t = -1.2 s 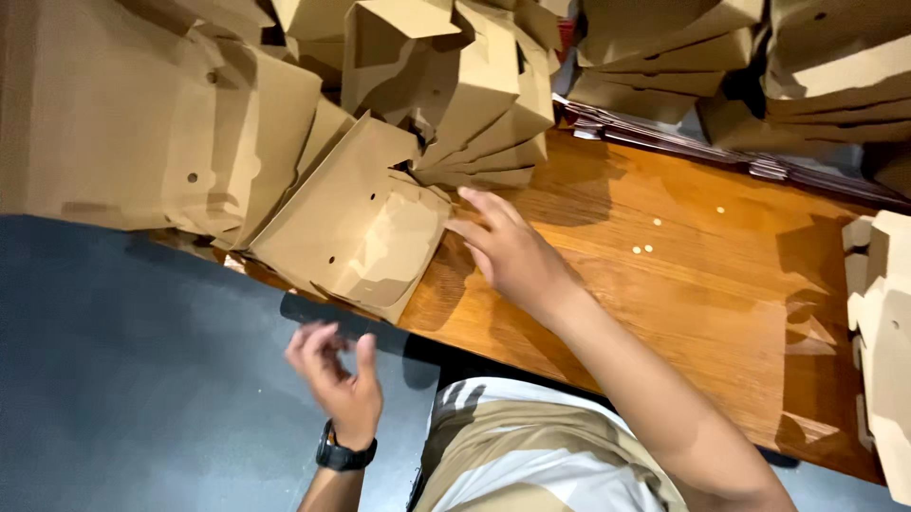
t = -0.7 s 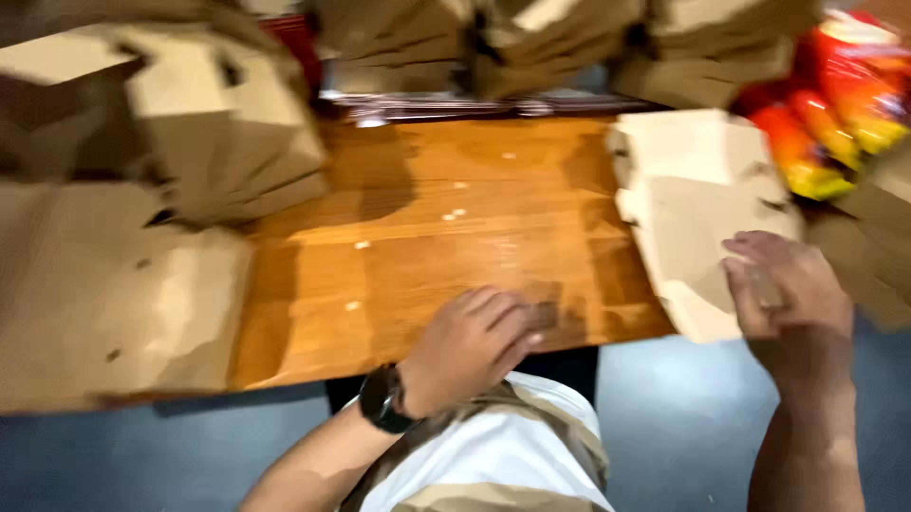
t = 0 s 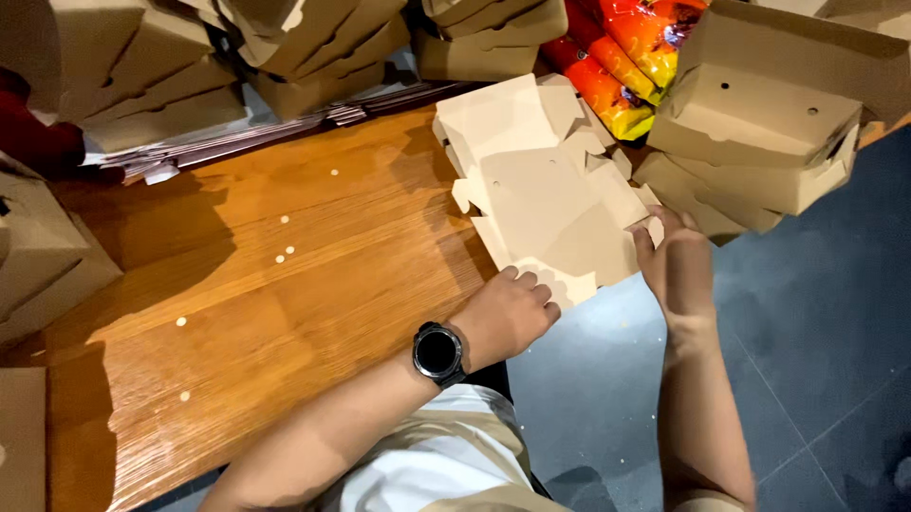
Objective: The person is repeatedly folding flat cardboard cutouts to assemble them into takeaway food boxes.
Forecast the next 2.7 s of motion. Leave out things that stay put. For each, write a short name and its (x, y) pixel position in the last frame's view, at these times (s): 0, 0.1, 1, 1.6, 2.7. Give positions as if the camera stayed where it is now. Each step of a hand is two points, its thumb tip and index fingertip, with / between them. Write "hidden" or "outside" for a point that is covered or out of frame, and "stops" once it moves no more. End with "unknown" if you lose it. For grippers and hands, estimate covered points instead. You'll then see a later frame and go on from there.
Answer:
flat cardboard box cutout: (541, 195) (540, 197) (543, 226) (311, 340) (287, 288)
left hand: (545, 320)/(540, 315) (541, 317)/(540, 315) (485, 296)/(503, 292) (427, 352)/(407, 351) (391, 283)/(385, 290)
right hand: (636, 232)/(651, 211) (642, 238)/(662, 216) (652, 241)/(649, 218) (477, 311)/(465, 300) (468, 292)/(469, 290)

